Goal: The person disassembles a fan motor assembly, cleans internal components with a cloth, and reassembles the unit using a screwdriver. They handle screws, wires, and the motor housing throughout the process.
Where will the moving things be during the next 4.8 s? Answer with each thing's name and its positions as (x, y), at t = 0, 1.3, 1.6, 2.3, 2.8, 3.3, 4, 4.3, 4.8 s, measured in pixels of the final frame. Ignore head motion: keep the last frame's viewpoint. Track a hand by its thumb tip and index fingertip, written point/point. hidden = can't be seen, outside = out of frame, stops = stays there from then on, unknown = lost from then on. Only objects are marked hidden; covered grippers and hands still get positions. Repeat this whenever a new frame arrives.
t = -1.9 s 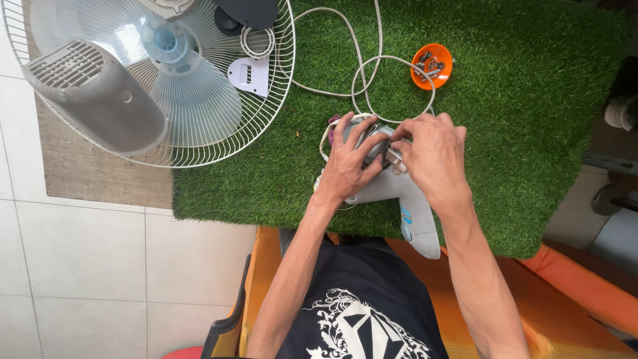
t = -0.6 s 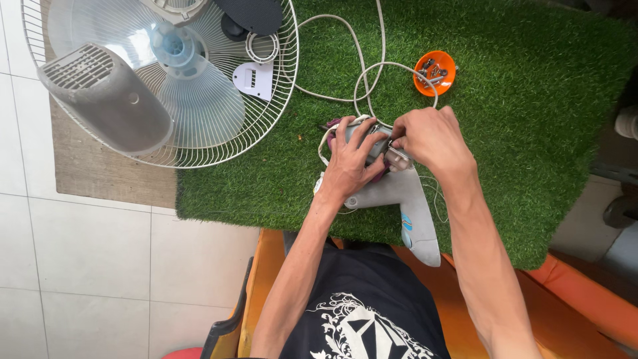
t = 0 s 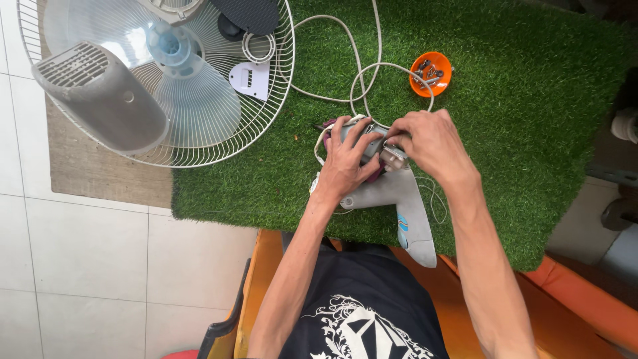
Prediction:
left hand: (378, 160)/(379, 136) (377, 160)/(378, 136) (377, 159)/(377, 136) (377, 160)/(378, 136) (377, 160)/(378, 136) (376, 160)/(379, 137) (403, 165)/(378, 127) stops
right hand: (394, 138)/(392, 136) (393, 145)/(390, 138) (398, 142)/(392, 135) (394, 145)/(393, 142) (389, 145)/(392, 141) (391, 141)/(392, 138) (388, 141)/(388, 135) (384, 141)/(385, 131) (427, 172)/(454, 163)

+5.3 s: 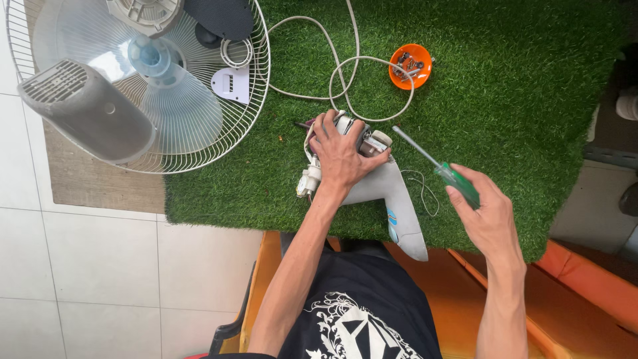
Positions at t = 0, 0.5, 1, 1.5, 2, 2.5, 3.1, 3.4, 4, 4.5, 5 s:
green-handled screwdriver: (441, 169) (420, 164) (420, 163) (421, 163) (419, 162) (419, 160) (424, 163) (418, 161) (415, 161) (416, 163) (420, 155)
right hand: (447, 190)/(453, 165) (432, 183)/(434, 160) (433, 183)/(434, 159) (434, 183)/(434, 158) (431, 181)/(432, 159) (431, 180)/(432, 157) (437, 181)/(438, 159) (433, 181)/(434, 158) (432, 182)/(446, 161) (433, 179)/(435, 169) (440, 172)/(445, 156)

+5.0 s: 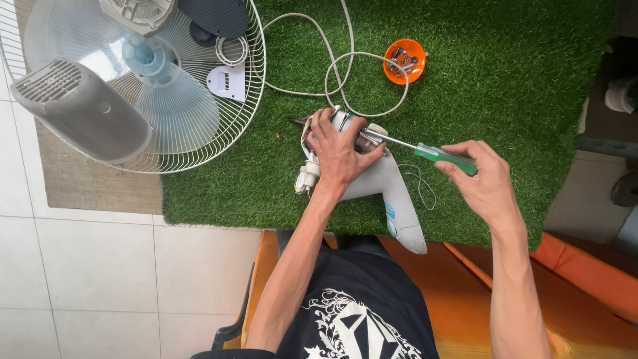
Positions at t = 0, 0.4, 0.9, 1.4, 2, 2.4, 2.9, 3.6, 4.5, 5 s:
right hand: (439, 166)/(444, 150) (447, 149)/(449, 154) (442, 156)/(452, 148) (435, 163)/(449, 152) (436, 165)/(450, 156) (455, 143)/(452, 165) (443, 150)/(447, 163) (453, 137)/(454, 159) (430, 169)/(445, 156) (445, 149)/(447, 174)

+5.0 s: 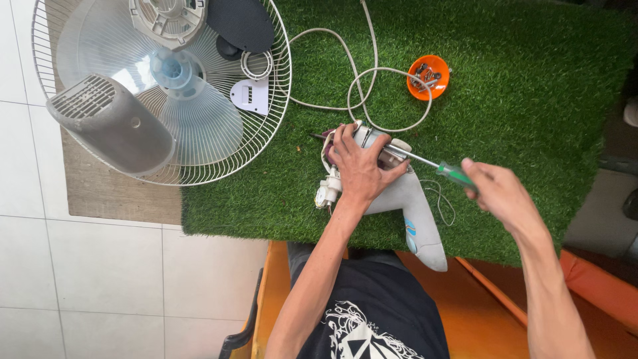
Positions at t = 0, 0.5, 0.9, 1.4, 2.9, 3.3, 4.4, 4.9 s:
left hand: (406, 165)/(387, 141) (405, 164)/(387, 141) (404, 164)/(387, 140) (402, 164)/(384, 141) (385, 165)/(387, 137) (383, 167)/(388, 137) stops
right hand: (466, 167)/(465, 192) (463, 166)/(456, 186) (461, 176)/(470, 162) (451, 182)/(470, 170) (455, 181)/(461, 159) (454, 179)/(454, 168) (449, 181)/(459, 177) (441, 198)/(456, 179)

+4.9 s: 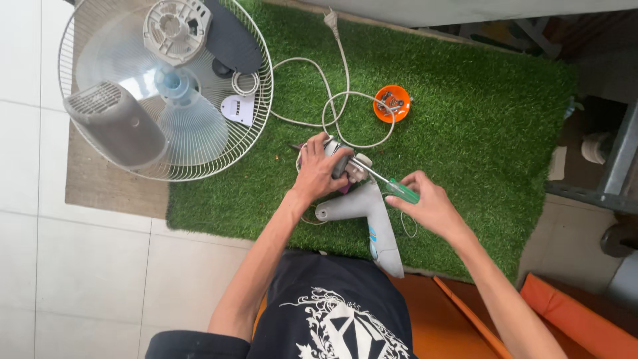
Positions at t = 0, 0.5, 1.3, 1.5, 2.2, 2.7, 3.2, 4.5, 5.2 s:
metal fan motor assembly: (341, 161) (340, 158) (340, 154) (342, 161) (327, 144) (307, 142) (302, 153) (289, 113) (302, 98)
gray plastic fan base: (371, 207) (371, 207) (371, 207) (372, 209) (374, 202) (350, 203) (350, 203) (373, 198) (404, 200)
green-handled screwdriver: (390, 184) (394, 176) (411, 189) stops
left hand: (346, 178)/(350, 150) (347, 178)/(350, 150) (341, 170)/(347, 149) (343, 173)/(344, 150) (317, 156)/(305, 131) (292, 152)/(292, 131) (296, 152)/(294, 133) (280, 117)/(291, 114) (310, 113)/(289, 107)
right hand: (387, 198)/(401, 183) (396, 180)/(407, 186) (407, 201)/(424, 195) (376, 193)/(383, 187) (372, 195)/(388, 182) (335, 179)/(359, 148) (293, 168)/(302, 143) (368, 198)/(396, 172) (409, 204)/(419, 176)

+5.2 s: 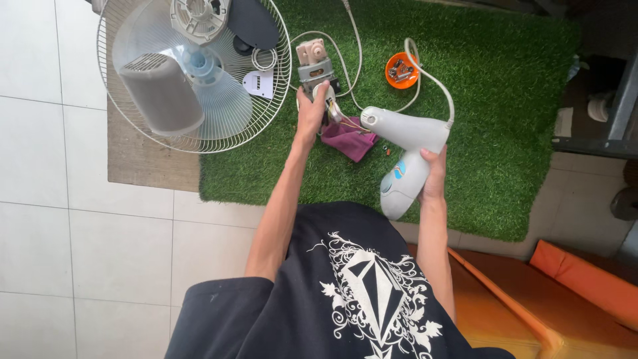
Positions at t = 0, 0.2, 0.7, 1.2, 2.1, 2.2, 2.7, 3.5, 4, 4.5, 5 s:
gray plastic fan base: (419, 146) (419, 143) (419, 145) (381, 154) (391, 146) (394, 149) (382, 149) stops
left hand: (324, 84)/(303, 86) (325, 85)/(304, 67) (316, 82)/(328, 74) (313, 95)/(329, 90) (323, 106)/(311, 90) (322, 106)/(307, 95) (321, 100)/(314, 89) (318, 125)/(309, 103) (317, 127)/(311, 118) (317, 122)/(306, 109) (323, 124)/(311, 112)
right hand: (423, 151)/(430, 132) (426, 154)/(430, 130) (431, 147)/(414, 136) (399, 147)/(381, 144) (401, 156)/(409, 135) (402, 159)/(409, 140) (390, 142)/(385, 144) (324, 121)/(339, 115) (329, 117)/(341, 115) (333, 115)/(345, 110) (335, 115)/(347, 110)

